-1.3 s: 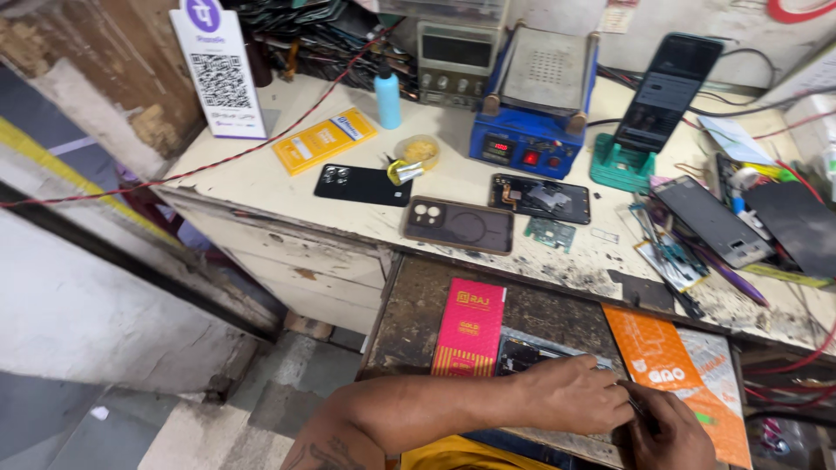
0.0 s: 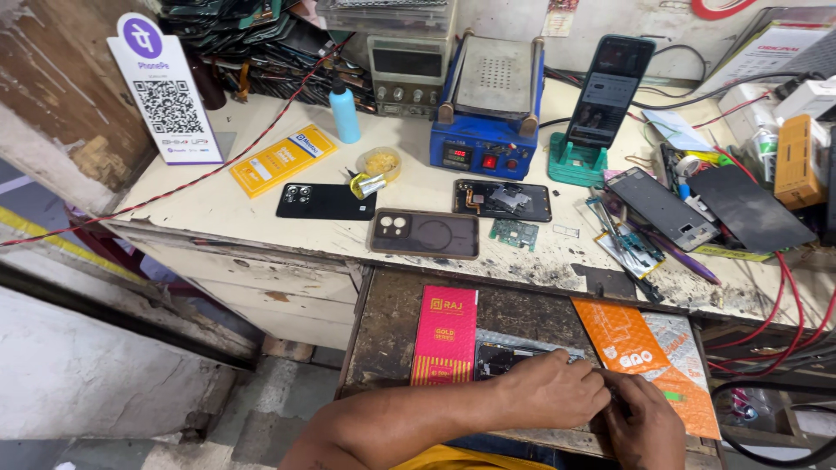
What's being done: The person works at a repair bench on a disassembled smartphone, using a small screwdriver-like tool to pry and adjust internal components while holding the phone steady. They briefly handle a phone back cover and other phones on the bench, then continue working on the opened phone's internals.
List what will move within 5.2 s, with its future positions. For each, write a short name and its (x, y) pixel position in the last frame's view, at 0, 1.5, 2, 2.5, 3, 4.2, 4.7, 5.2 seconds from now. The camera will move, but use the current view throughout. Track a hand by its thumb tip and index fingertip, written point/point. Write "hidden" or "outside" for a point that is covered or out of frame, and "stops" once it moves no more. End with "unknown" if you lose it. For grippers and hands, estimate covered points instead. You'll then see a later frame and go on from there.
thin metal pry tool: (615, 396) (637, 405) (612, 466) (613, 390) (639, 384) (634, 386) stops
opened smartphone with exposed internals: (512, 364) (503, 371) (501, 368) (505, 374) (518, 389) (508, 372) (520, 383) (520, 383)
left hand: (583, 404)/(582, 392) (570, 398)/(573, 393) (571, 402)/(573, 396) (568, 400)/(576, 390) (571, 389)/(573, 385) (583, 417)/(575, 408) (442, 225)/(449, 220) (469, 262)/(472, 251)
right hand: (601, 392)/(599, 362) (623, 404)/(628, 383) (591, 459)/(611, 446) (600, 383)/(616, 404) (635, 389)/(631, 415) (629, 390)/(634, 416) (626, 392)/(629, 417) (628, 390)/(622, 389)

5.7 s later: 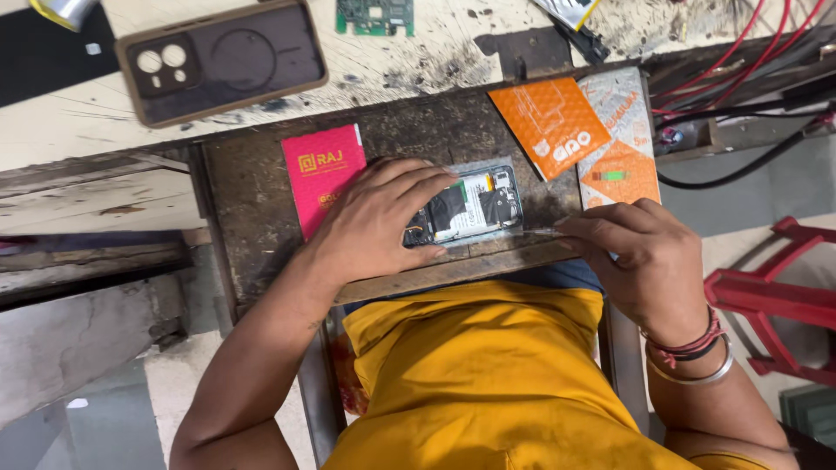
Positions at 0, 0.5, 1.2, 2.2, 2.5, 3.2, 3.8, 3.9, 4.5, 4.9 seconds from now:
thin metal pry tool: (546, 232) (536, 230) (507, 224) (513, 228) (515, 230) (523, 226) (531, 223) (531, 223) (530, 190) (547, 183)
left hand: (439, 258)/(450, 177) (439, 253)/(451, 179) (433, 252)/(450, 177) (432, 248)/(448, 179) (433, 248)/(448, 180) (443, 253)/(455, 185) (498, 241)/(497, 220) (497, 235)/(494, 222) (298, 62)/(297, 41) (371, 170)/(367, 135)
right hand: (571, 241)/(569, 224) (560, 245)/(553, 226) (532, 255)/(538, 243) (535, 253)/(525, 239) (537, 252)/(527, 239) (551, 242)/(527, 224) (581, 236)/(549, 218) (574, 235)/(550, 218) (542, 201)/(545, 187) (553, 195)/(560, 178)

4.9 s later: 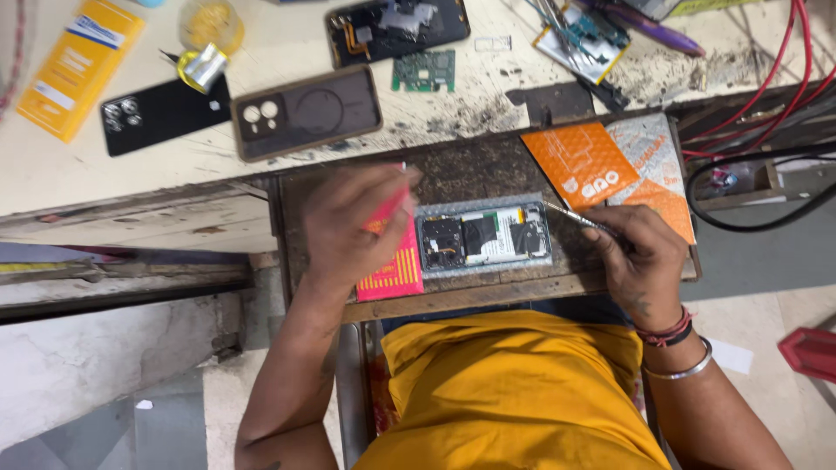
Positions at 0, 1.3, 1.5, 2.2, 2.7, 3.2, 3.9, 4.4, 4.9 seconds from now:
thin metal pry tool: (579, 218) (481, 193) hidden hidden hidden hidden hidden hidden hidden
pink RAJ packet: (388, 248) (388, 248) (388, 248) (388, 248) (388, 248) (388, 248) (369, 236) stops
left hand: (414, 200)/(412, 171) (458, 282)/(468, 194) (454, 281)/(460, 199) (452, 275)/(453, 201) (455, 276)/(456, 193) (451, 276)/(452, 199) (445, 278)/(443, 198) stops
right hand: (585, 230)/(592, 214) (504, 228)/(481, 211) (481, 221)/(484, 209) (474, 213)/(484, 204) (479, 208)/(474, 197) (477, 215)/(475, 205) (464, 222)/(469, 213) (464, 223)/(473, 213) (464, 218)/(470, 206)

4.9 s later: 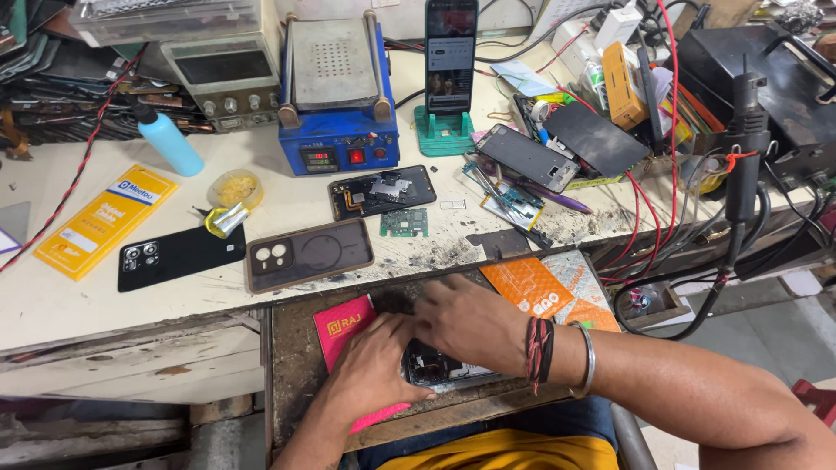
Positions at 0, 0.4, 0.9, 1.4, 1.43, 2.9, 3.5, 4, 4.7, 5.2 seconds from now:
thin metal pry tool: hidden hidden hidden hidden hidden (458, 326) (485, 335) (474, 329) (483, 335) (479, 328)
opened smartphone with exposed internals: (453, 367) (454, 363) (454, 362) (458, 361) (459, 361) (456, 352) (462, 352) (460, 356) (457, 358) (456, 350)
left hand: (427, 398)/(418, 325) (424, 398)/(416, 322) (433, 377)/(421, 332) (428, 348)/(427, 333) (428, 347)/(426, 333) (434, 334)/(428, 327) (427, 330)/(426, 330) (421, 333)/(426, 322) stops
right hand: (440, 338)/(443, 328) (440, 338)/(441, 329) (443, 336)/(442, 329) (444, 336)/(444, 327) (442, 336)/(443, 328) (484, 330)/(468, 320) (493, 345)/(492, 331) (487, 343)/(486, 328) (485, 342)/(484, 329) (480, 337)/(479, 322)

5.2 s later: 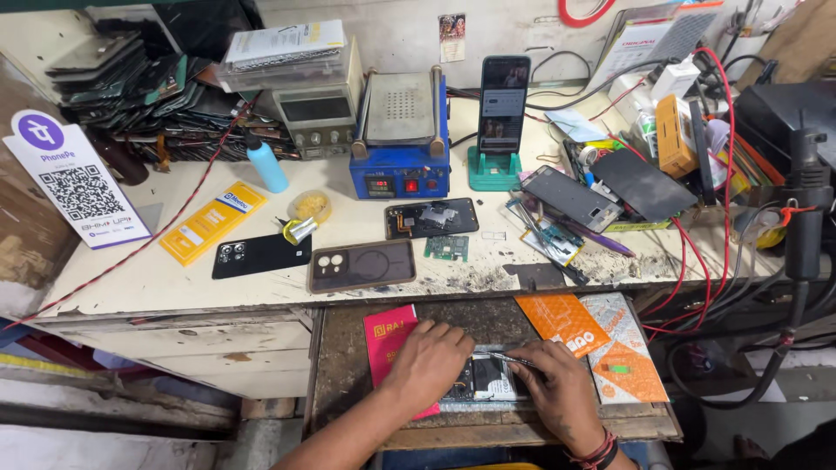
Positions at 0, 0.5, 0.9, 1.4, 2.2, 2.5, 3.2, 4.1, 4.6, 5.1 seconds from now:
thin metal pry tool: (512, 359) (512, 358) (513, 355) (522, 322) (521, 332) (518, 333) (515, 335) (530, 370) (495, 373) (488, 368)
right hand: (512, 368)/(512, 352) (512, 368)/(512, 353) (519, 364)/(519, 350) (533, 328)/(531, 310) (538, 361)/(527, 349) (535, 362)/(524, 350) (533, 364)/(521, 351) (532, 381)/(528, 365) (515, 381)/(508, 372) (510, 386)/(496, 376)

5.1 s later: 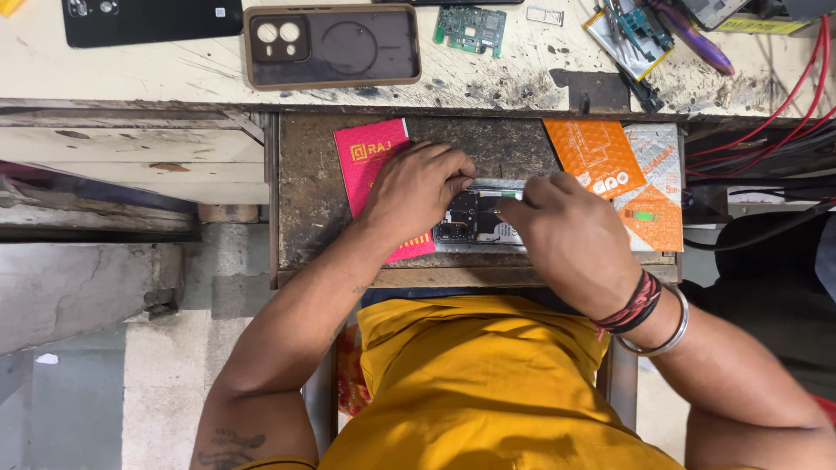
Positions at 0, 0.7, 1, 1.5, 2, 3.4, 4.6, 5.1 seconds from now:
small black motherboard cover: (456, 217) (456, 217) (456, 217) (456, 217) (454, 208) (443, 200) (449, 204) (455, 206)
left hand: (466, 183)/(465, 174) (461, 178)/(462, 170) (452, 175)/(459, 165) (452, 174)/(460, 165) (452, 176)/(460, 161) (460, 222)/(463, 192) (460, 223)/(470, 197) (464, 227)/(469, 201)
right hand: (521, 230)/(505, 217) (489, 216)/(497, 206) (480, 213)/(488, 204) (480, 212)/(485, 201) (480, 217)/(481, 207) (477, 213)/(477, 202) (494, 211)/(469, 189) (530, 212)/(497, 193)

